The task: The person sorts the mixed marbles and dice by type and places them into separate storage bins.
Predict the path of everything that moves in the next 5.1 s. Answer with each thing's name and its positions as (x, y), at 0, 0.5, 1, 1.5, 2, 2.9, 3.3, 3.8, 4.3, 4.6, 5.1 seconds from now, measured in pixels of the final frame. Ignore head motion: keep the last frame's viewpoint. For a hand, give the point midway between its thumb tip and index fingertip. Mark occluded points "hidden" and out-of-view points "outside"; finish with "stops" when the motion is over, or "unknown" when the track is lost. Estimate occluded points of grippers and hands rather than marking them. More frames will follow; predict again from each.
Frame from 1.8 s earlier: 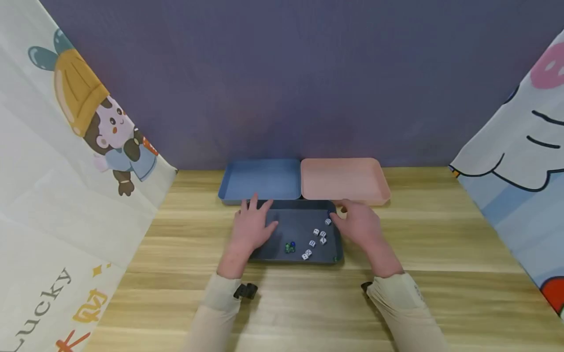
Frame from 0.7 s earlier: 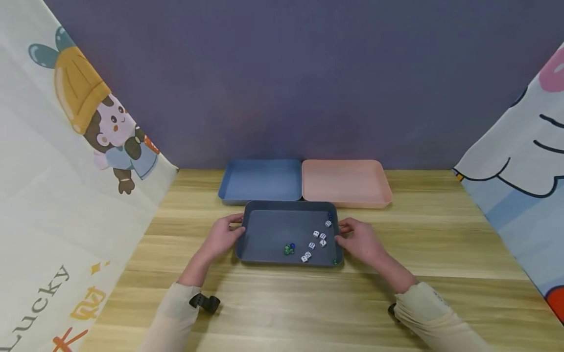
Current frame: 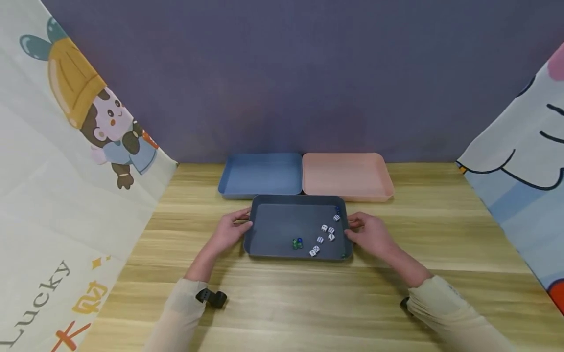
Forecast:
white die: (324, 228) (324, 228) (324, 228) (324, 228) (321, 217) (316, 203) (321, 180) (320, 164) (318, 160) (321, 165) (321, 165)
right hand: (350, 227) (354, 227) (348, 220) (335, 226) (329, 227) (319, 208) (322, 183) (320, 166) (320, 163) (319, 163) (323, 159)

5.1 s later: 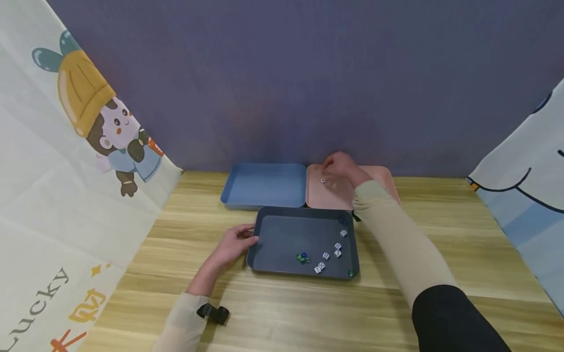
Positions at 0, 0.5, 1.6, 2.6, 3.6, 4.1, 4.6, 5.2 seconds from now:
white die: (325, 255) (325, 255) (325, 255) (327, 235) (336, 164) (335, 158) (333, 156) (330, 166)
right hand: (326, 170) (329, 192) (333, 252) (329, 238) (337, 169) (338, 161) stops

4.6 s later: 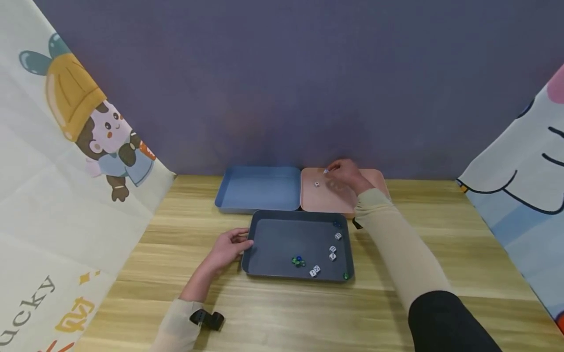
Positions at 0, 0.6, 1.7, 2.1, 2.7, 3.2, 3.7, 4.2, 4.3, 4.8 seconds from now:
white die: (325, 171) (321, 182) stops
white die: (316, 269) (316, 269) (316, 269) (316, 269) hidden hidden hidden (316, 256) (316, 254) (319, 216)
right hand: (330, 173) (329, 172) (323, 185) (314, 221) (317, 269) (317, 275) (319, 271) (322, 260) (321, 257) (323, 221)

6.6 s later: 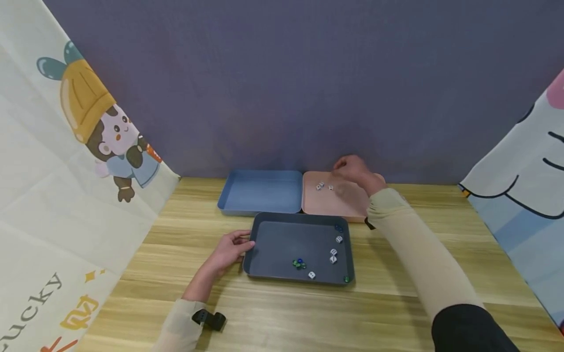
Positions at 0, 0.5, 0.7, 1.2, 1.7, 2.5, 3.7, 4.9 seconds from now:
white die: (312, 275) (312, 275) (312, 275) (312, 275) (312, 275) (309, 264) (334, 183) hidden
right hand: (337, 172) (331, 185) (327, 194) (313, 238) (315, 272) (313, 267) (337, 186) (335, 189)

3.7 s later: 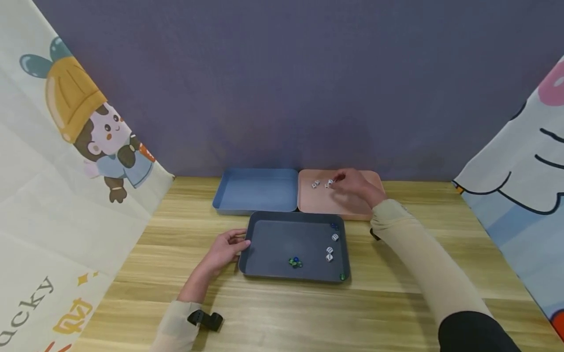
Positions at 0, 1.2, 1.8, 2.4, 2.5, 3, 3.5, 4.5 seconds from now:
white die: (330, 249) (330, 249) (330, 249) (329, 245) (329, 244) (329, 240) (329, 201) (341, 185)
right hand: (334, 185) (332, 188) (328, 230) (335, 249) (336, 249) (335, 240) (335, 203) (339, 174)

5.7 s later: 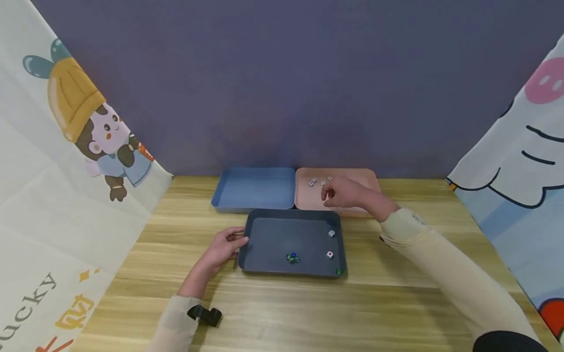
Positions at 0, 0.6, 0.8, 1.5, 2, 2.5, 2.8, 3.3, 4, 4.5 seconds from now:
white die: (330, 254) (330, 254) (330, 254) (327, 254) (320, 235) (325, 194) (329, 180) (329, 188) stops
right hand: (326, 204) (327, 245) (328, 254) (333, 254) (326, 237) (328, 196) (332, 184) (337, 173) (337, 185) (330, 214)

